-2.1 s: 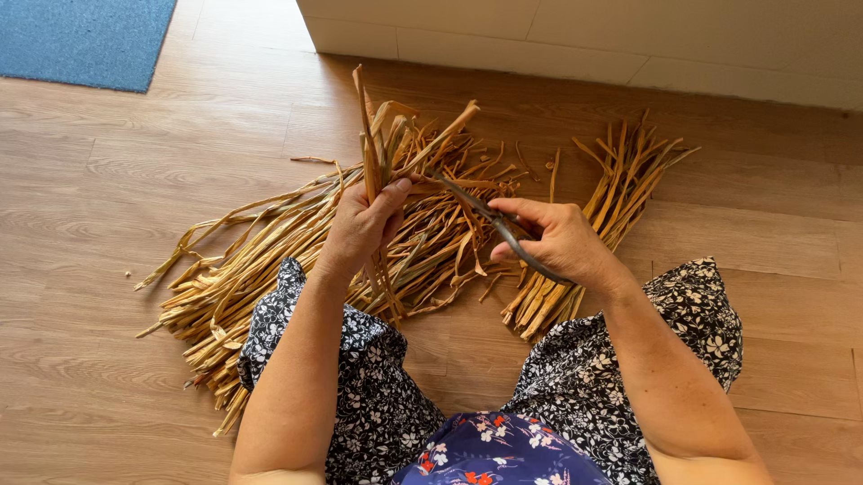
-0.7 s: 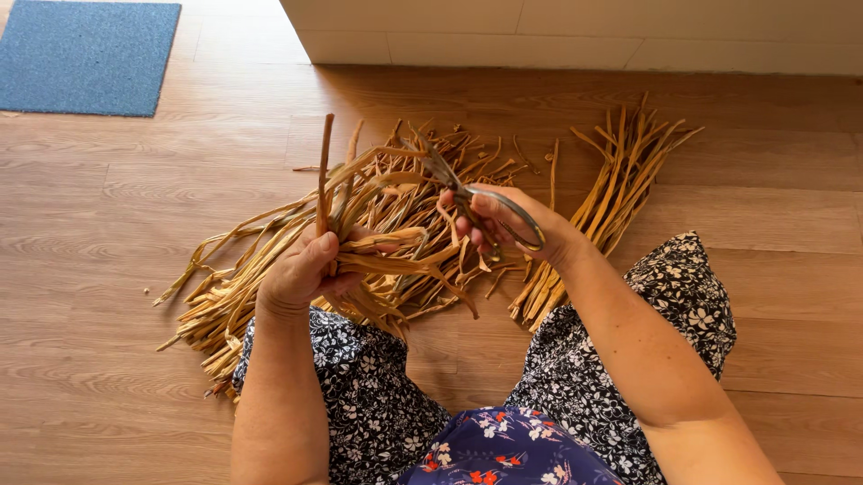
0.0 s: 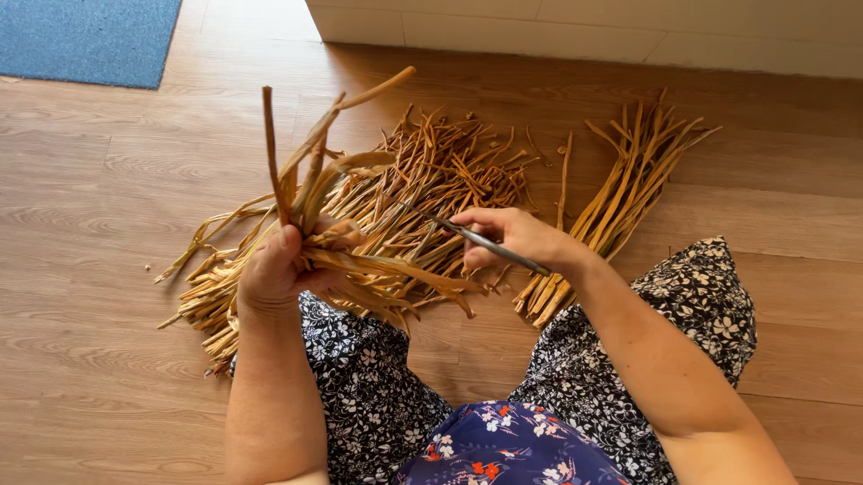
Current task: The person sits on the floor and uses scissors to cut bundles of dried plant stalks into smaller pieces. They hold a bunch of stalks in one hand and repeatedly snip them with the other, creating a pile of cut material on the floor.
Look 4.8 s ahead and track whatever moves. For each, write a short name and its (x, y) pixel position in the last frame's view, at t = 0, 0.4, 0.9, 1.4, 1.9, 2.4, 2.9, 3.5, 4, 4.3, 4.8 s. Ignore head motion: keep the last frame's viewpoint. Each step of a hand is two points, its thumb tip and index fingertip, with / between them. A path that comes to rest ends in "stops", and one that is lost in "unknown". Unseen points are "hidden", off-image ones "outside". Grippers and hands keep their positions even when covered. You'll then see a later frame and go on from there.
metal scissors: (483, 242) (441, 215) (452, 198) (452, 237) (458, 222) (553, 142) (595, 138) (455, 213) (485, 170) (490, 168) (446, 170)
bunch of thin bent dried stalks: (313, 236) (352, 246) (341, 230) (307, 225) (326, 211) (266, 205) (257, 206) (294, 196) (319, 208) (311, 197) (412, 181)
left hand: (284, 234)/(347, 233) (332, 257)/(391, 266) (316, 234)/(366, 234) (269, 208)/(343, 209) (303, 176)/(370, 171) (213, 159)/(273, 122) (204, 161)/(259, 122) (248, 155)/(306, 121) (288, 162)/(347, 145) (258, 146)/(313, 120) (331, 125)/(376, 87)
right hand: (465, 265)/(447, 230) (459, 204)/(420, 220) (462, 205)/(440, 210) (446, 264)/(453, 226) (433, 222)/(446, 205) (529, 142)/(533, 138) (581, 133)/(569, 134) (467, 204)/(438, 218) (496, 179)/(467, 182) (460, 193)/(463, 171) (431, 213)/(434, 170)

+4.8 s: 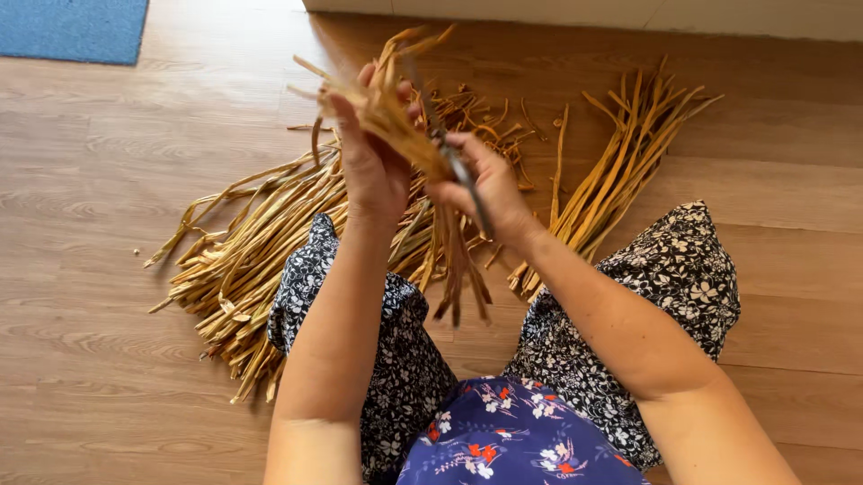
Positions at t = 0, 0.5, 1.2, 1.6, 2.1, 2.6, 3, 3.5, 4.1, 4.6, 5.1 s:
metal scissors: (445, 148) (744, 108) outside (829, 99) (482, 247) (478, 310) (478, 281) (420, 203) (436, 207) (448, 258) (412, 224)
bunch of thin bent dried stalks: (411, 148) (634, 138) (642, 176) (638, 170) hidden hidden hidden hidden hidden hidden hidden
large pile of dried stalks: (317, 216) (317, 216) (317, 216) (317, 216) (317, 216) (317, 216) (285, 185) (279, 150) (281, 161) (261, 161) (261, 161)
left hand: (330, 99)/(374, 63) (552, 211)/(557, 180) (569, 256)/(550, 243) (579, 267)/(556, 237) (305, 205)/(280, 177) (331, 215)/(295, 188) (338, 207)/(318, 197) (339, 218)/(325, 226) (290, 228)/(269, 237) (340, 242)/(334, 237) (391, 264)/(392, 249)
right hand: (430, 191)/(432, 149) (705, 56)/(717, 54) outside (829, 62)/(842, 41) (504, 277)/(490, 250) (487, 324)/(479, 299) (483, 291)/(471, 271) (415, 203)/(416, 182) (441, 218)/(435, 197) (440, 272)/(449, 255) (393, 244)/(420, 224)

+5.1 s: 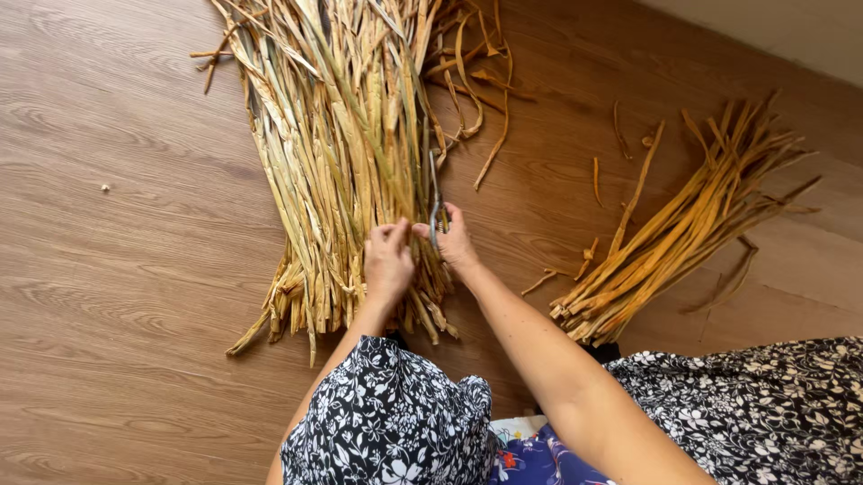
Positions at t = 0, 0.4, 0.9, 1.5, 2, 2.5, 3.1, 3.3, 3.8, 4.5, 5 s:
metal scissors: (436, 205) (451, 209) (511, 213) (584, 183) (694, 139) (679, 192) (745, 159) (744, 135) outside outside outside
bunch of thick dried stalks: hidden (427, 166) (462, 154) outside (644, 183) (629, 236) (539, 198) (565, 229) (541, 220) (574, 257) (552, 243)
left hand: (405, 251)/(408, 232) (419, 254)/(417, 229) (415, 239)/(434, 206) (420, 252)/(415, 205) (496, 242)/(562, 131) (637, 263)/(694, 210) (582, 172)/(563, 186) (608, 221)/(601, 216) (583, 219)/(587, 200) (585, 250)/(606, 216) (566, 237)/(584, 210)
right hand: (412, 227)/(441, 204) (433, 219)/(449, 200) (485, 207)/(480, 198) (843, 67)/(815, 67) (658, 146)/(620, 145) (647, 192)/(609, 187) (686, 197)/(704, 128) (663, 179)/(712, 111) (758, 181)/outside (743, 173)/outside (770, 162)/outside

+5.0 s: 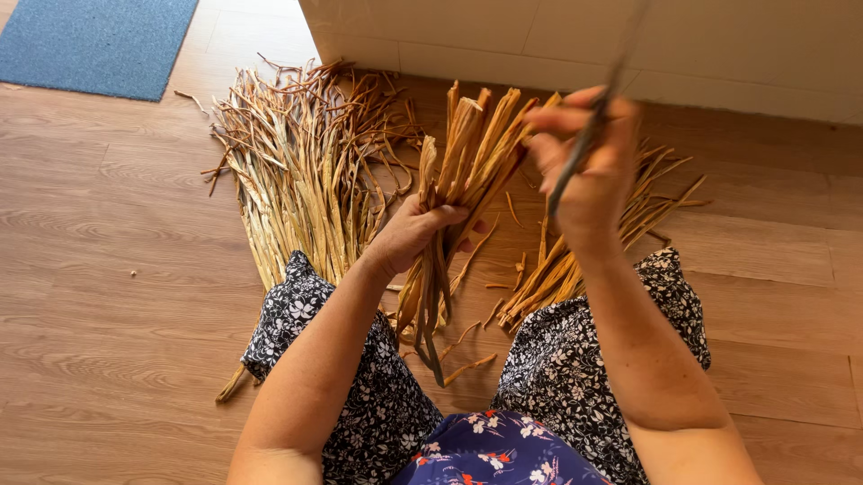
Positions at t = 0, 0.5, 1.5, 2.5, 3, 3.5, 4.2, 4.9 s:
metal scissors: (593, 119) (571, 101) (527, 112) (477, 155) (602, 109) (559, 116) (530, 181) (513, 184)
bunch of thick dried stalks: (445, 213) (451, 212) (463, 221) (450, 208) (446, 206) (445, 209) (365, 190) (369, 194)
left hand: (460, 212)/(477, 199) (466, 213)/(487, 191) (484, 236)/(493, 213) (470, 206)/(470, 192) (461, 206)/(468, 209) (460, 211)/(469, 208) (389, 183)/(387, 180) (391, 195)/(392, 190)
right hand: (539, 131)/(573, 104) (528, 122)/(559, 91) (497, 158)/(519, 115) (456, 194)/(488, 149) (549, 115)/(576, 96) (511, 142)/(542, 118) (502, 197)/(509, 155) (498, 208)/(496, 191)

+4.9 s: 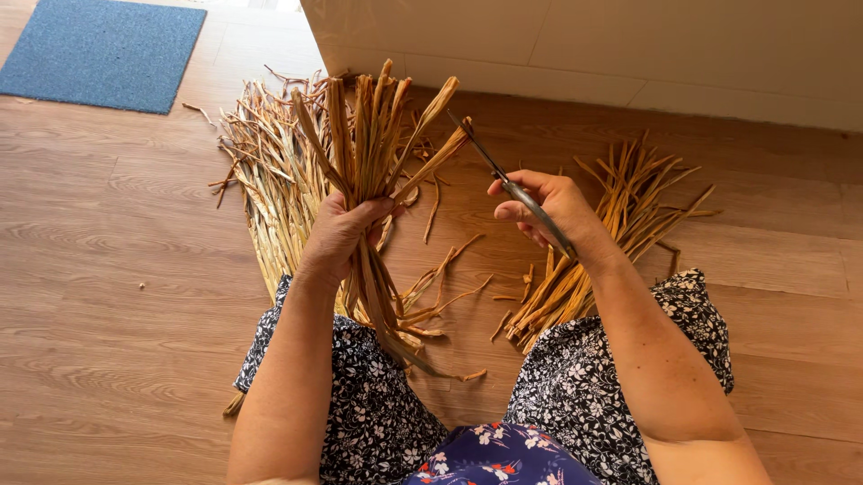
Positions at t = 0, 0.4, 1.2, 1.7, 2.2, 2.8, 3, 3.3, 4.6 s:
metal scissors: (511, 187) (513, 189) (535, 165) (517, 190) (513, 191) (504, 200) (502, 197) (516, 187) (509, 193)
bunch of thick dried stalks: (367, 202) (367, 203) (389, 209) (388, 202) (379, 202) (373, 198) stops
left hand: (389, 202)/(390, 197) (392, 205)/(393, 200) (411, 215)/(415, 201) (388, 186)/(406, 199) (400, 191)/(403, 190) (401, 191)/(395, 188) (401, 192)/(399, 186) (396, 188)/(400, 183) (392, 188)/(399, 184)
right hand: (497, 212)/(494, 194) (498, 211)/(498, 196) (512, 192)/(515, 143) (505, 232)/(505, 183) (495, 222)/(495, 186) (487, 234)/(493, 196) (485, 229)/(488, 196) (499, 218)/(498, 185) (494, 228)/(497, 193)

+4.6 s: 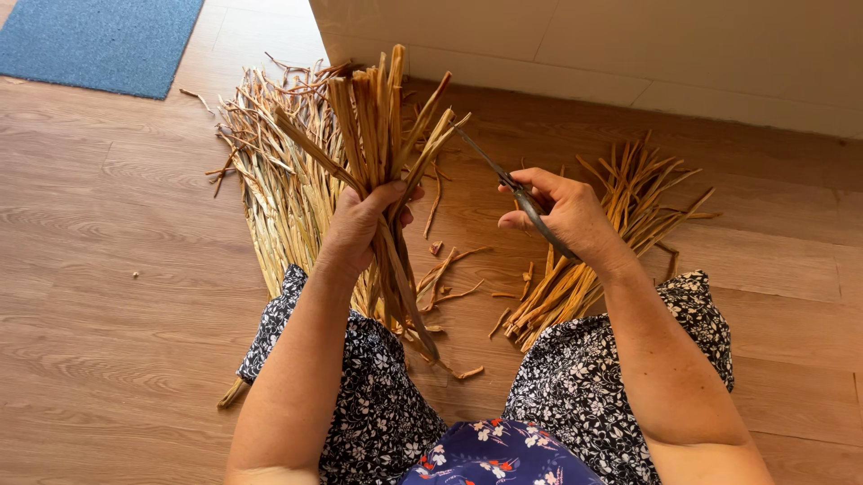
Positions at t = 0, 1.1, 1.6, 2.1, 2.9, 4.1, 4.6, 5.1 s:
metal scissors: (516, 190) (523, 191) (542, 165) (546, 173) (513, 192) (522, 195) (520, 200) (508, 202)
bunch of thick dried stalks: (378, 191) (385, 198) (392, 203) (408, 207) (408, 203) (414, 214) stops
left hand: (398, 181)/(405, 178) (420, 201)/(417, 197) (418, 204)/(420, 193) (428, 204)/(436, 213) (423, 197)/(434, 193) (427, 215)/(439, 200) (427, 211)/(442, 208) (431, 217)/(435, 227)
right hand: (500, 224)/(504, 190) (503, 222)/(507, 185) (513, 194)/(519, 159) (519, 205)/(521, 162) (495, 227)/(507, 186) (504, 232)/(506, 181) (504, 232)/(508, 206) (488, 233)/(496, 198)

